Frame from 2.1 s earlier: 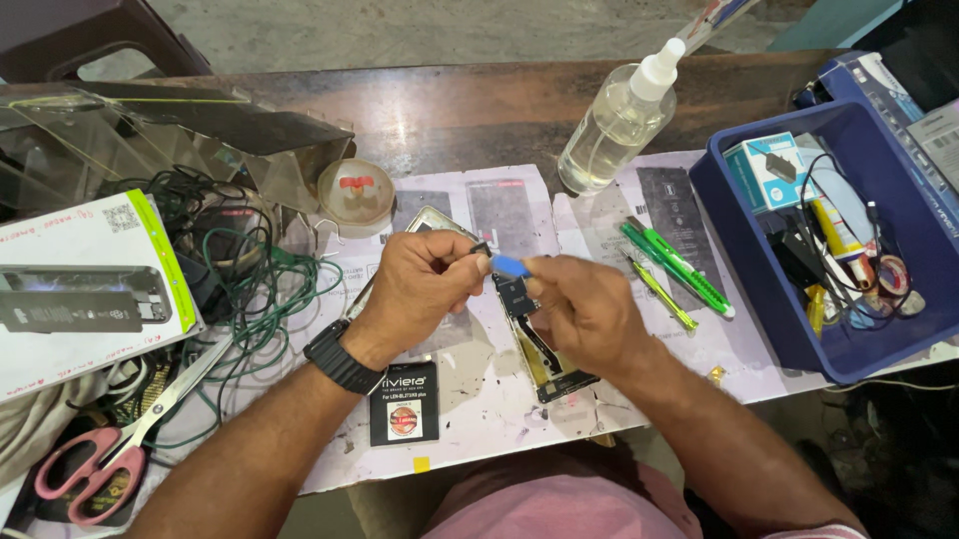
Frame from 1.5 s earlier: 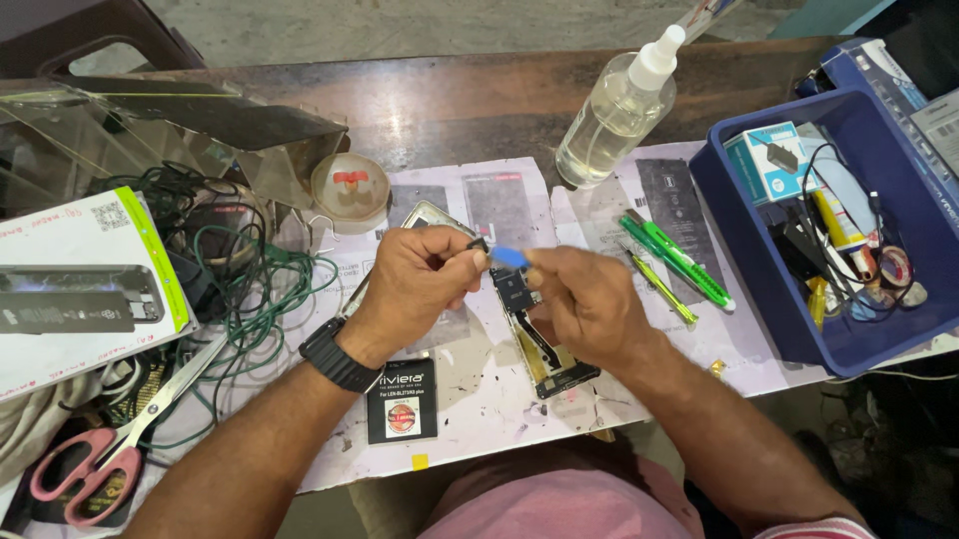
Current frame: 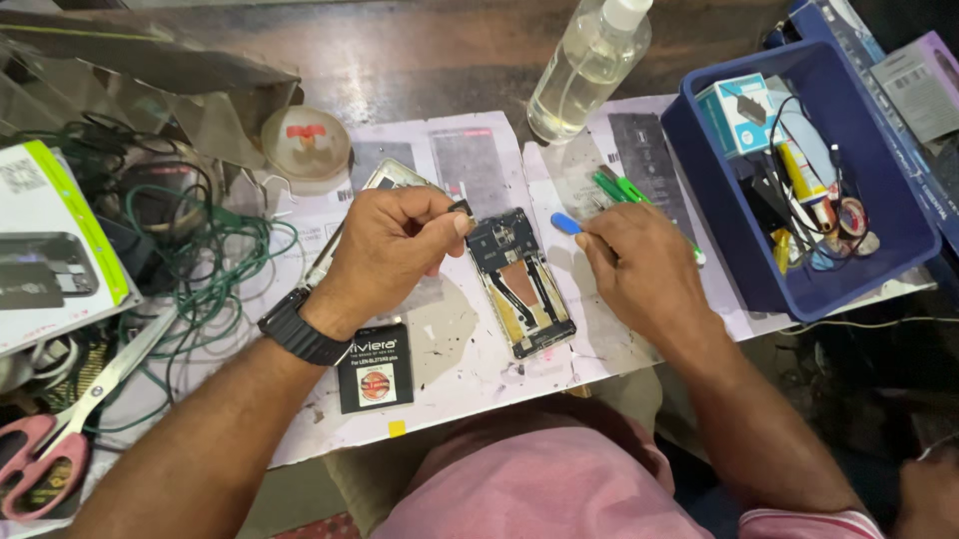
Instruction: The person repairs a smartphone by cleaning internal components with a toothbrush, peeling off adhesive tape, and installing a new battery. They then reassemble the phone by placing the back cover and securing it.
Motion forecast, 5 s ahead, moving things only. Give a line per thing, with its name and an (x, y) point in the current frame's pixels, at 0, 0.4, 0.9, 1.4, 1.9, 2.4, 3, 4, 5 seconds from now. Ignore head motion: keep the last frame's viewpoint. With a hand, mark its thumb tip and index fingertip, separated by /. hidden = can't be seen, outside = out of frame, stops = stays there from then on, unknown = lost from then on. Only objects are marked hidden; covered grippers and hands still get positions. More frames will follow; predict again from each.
blue toothbrush: (574, 228) (604, 247) (642, 275) stops
small black and gold phone component: (462, 208) (475, 224) (492, 261) (491, 264) (490, 273) (494, 271) (548, 273) (540, 251) (489, 267)
left hand: (462, 220)/(459, 243) (475, 237)/(464, 264) (484, 266)/(478, 289) (473, 248)/(478, 265) (479, 265)/(474, 273) (482, 263)/(483, 272) (483, 307)/(483, 238) (487, 312)/(480, 234) (482, 265)/(493, 230)
right hand: (584, 238)/(588, 231) (565, 241)/(562, 226) (503, 265)/(487, 245) (515, 266)/(506, 259) (501, 285)/(502, 277) (504, 279)/(507, 263) (561, 280)/(558, 269) (553, 255)/(552, 239) (500, 266)/(502, 231)

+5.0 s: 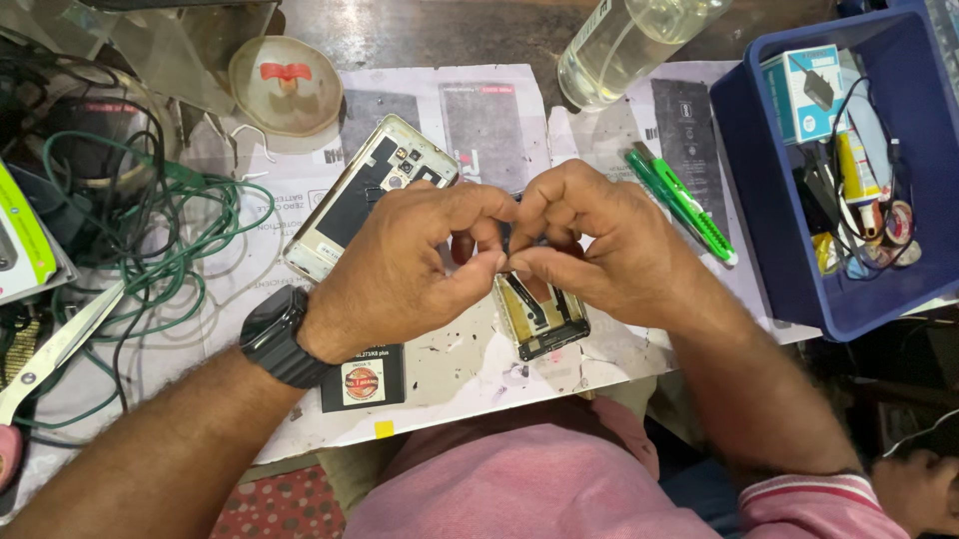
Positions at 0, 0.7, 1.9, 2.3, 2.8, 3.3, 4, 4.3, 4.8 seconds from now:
small black and gold phone component: (505, 264) (549, 233) (542, 250) (510, 244) (519, 239) (511, 215) (521, 234) (516, 238) (539, 220)
opened smartphone body with exposed circuit board: (536, 292) (531, 271) (535, 271) (540, 268) (540, 268) (540, 268) (540, 268) (540, 268) (542, 260)
left hand: (497, 261)/(516, 221) (496, 286)/(498, 215) (498, 263)/(515, 218) (501, 258)/(513, 230) (486, 223)/(512, 181) (493, 212)/(510, 159) (506, 246)/(516, 230) (495, 249)/(510, 240) (487, 238)/(501, 232)
right hand: (516, 261)/(525, 221) (561, 224)/(558, 195) (556, 240)/(557, 200) (523, 248)/(531, 209) (539, 244)/(542, 207) (522, 235)/(526, 206) (530, 241)/(532, 215) (523, 242)/(530, 218) (553, 227)/(545, 197)

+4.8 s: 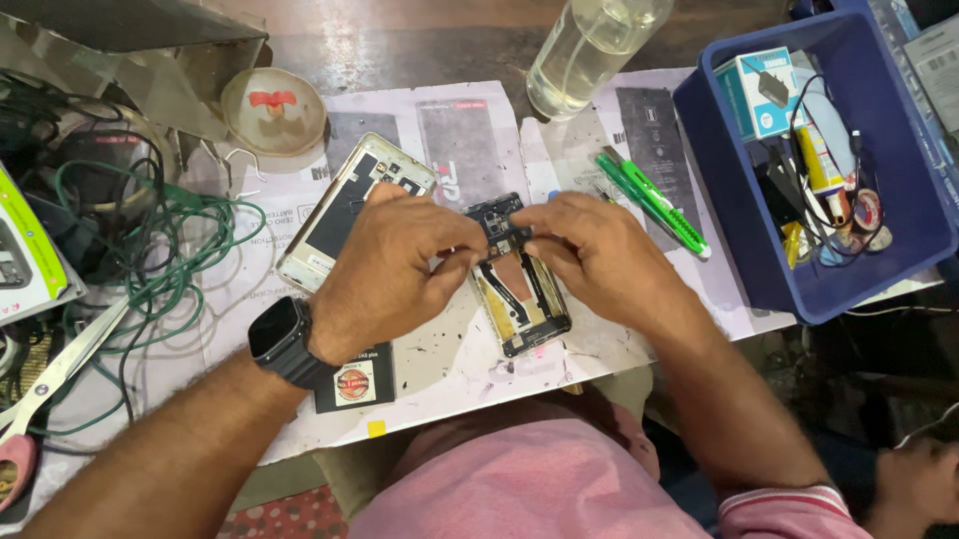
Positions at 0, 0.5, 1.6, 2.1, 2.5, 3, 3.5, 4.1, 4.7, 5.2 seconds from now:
small black and gold phone component: (514, 240) (518, 240) (499, 238) (488, 243) (518, 248) (543, 263) (567, 278) (582, 249) (519, 249) (512, 250)
opened smartphone body with exposed circuit board: (517, 275) (518, 282) (511, 281) (503, 275) (509, 265) (518, 267) (497, 267) (492, 294) (482, 295) (480, 294)
left hand: (465, 259)/(476, 251) (489, 243)/(492, 231) (487, 297)/(435, 288) (479, 278)/(443, 271) (509, 315)/(467, 302) (506, 285)/(488, 279) (490, 272)/(475, 226) (507, 248)/(504, 195) (498, 237)/(516, 237) (493, 241)/(509, 220)
right hand: (529, 245)/(517, 218) (541, 254)/(528, 221) (512, 245)/(507, 210) (492, 238)/(494, 226) (546, 295)/(548, 281) (549, 304)/(552, 273) (574, 294)/(577, 283) (598, 260)/(598, 242) (533, 248)/(523, 233) (531, 246)/(527, 215)

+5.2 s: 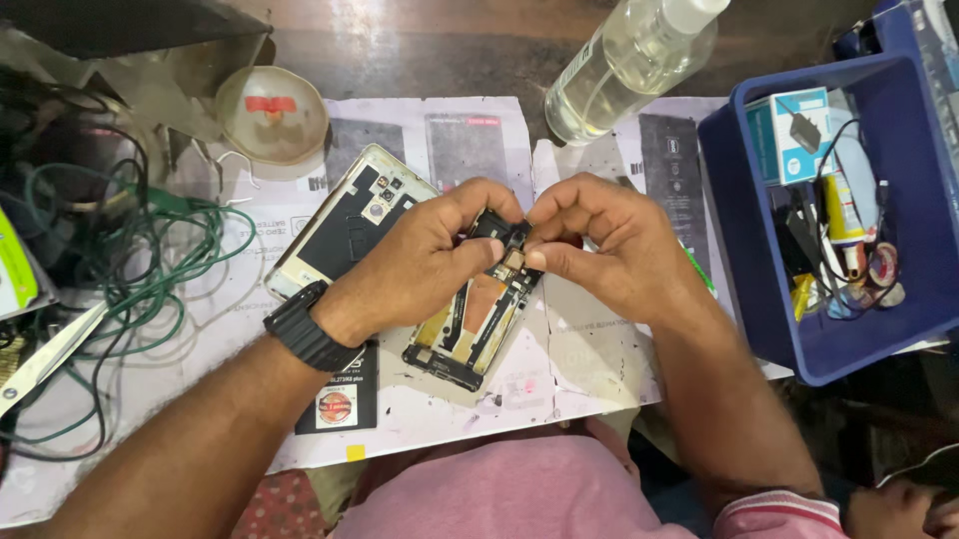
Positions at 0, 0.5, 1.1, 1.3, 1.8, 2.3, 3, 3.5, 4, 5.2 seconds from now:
small black and gold phone component: (514, 260) (527, 262) (523, 269) (514, 272) (508, 280) (508, 279) (508, 267) (498, 234) (500, 222) (504, 220)
opened smartphone body with exposed circuit board: (477, 301) (487, 301) (488, 310) (484, 309) (483, 310) (485, 308) (493, 302) (499, 266) (499, 252) (505, 251)
left hand: (496, 248)/(514, 228) (490, 253)/(508, 206) (495, 263)/(524, 226) (497, 260)/(526, 225) (492, 263)/(525, 227) (501, 267)/(524, 223) (502, 271)/(518, 242) (490, 236)/(499, 207) (486, 226)/(493, 207) (496, 234)/(500, 209)
right hand: (534, 258)/(534, 224) (546, 257)/(551, 226) (541, 263)/(549, 238) (533, 269)/(547, 243) (522, 283)/(543, 260) (522, 282)/(542, 261) (516, 269)/(534, 252) (536, 270)/(548, 211) (523, 252)/(535, 232) (525, 240)/(549, 231)

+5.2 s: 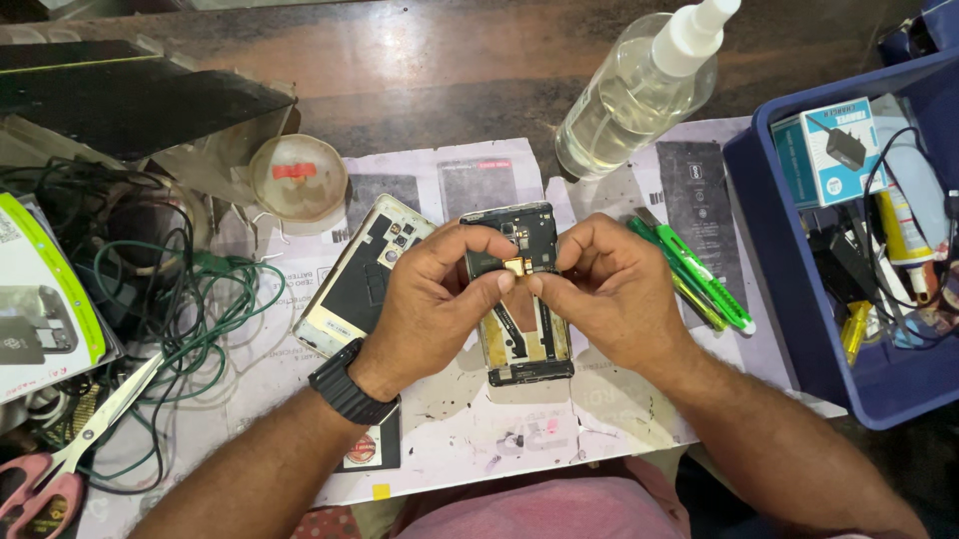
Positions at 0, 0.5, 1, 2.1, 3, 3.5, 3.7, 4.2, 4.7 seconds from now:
left hand: (509, 280)/(511, 255) (508, 289)/(510, 260) (503, 289)/(506, 261) (510, 301)/(511, 271) (508, 302)/(510, 265) (507, 290)/(504, 263) (505, 292)/(501, 272) (503, 283)/(498, 273) (499, 279)/(493, 276)
right hand: (538, 284)/(561, 274) (537, 284)/(557, 275) (536, 286)/(554, 275) (545, 283)/(565, 224) (546, 280)/(556, 236) (536, 281)/(555, 225) (535, 278)/(556, 232) (534, 284)/(546, 265) (530, 287)/(539, 266)

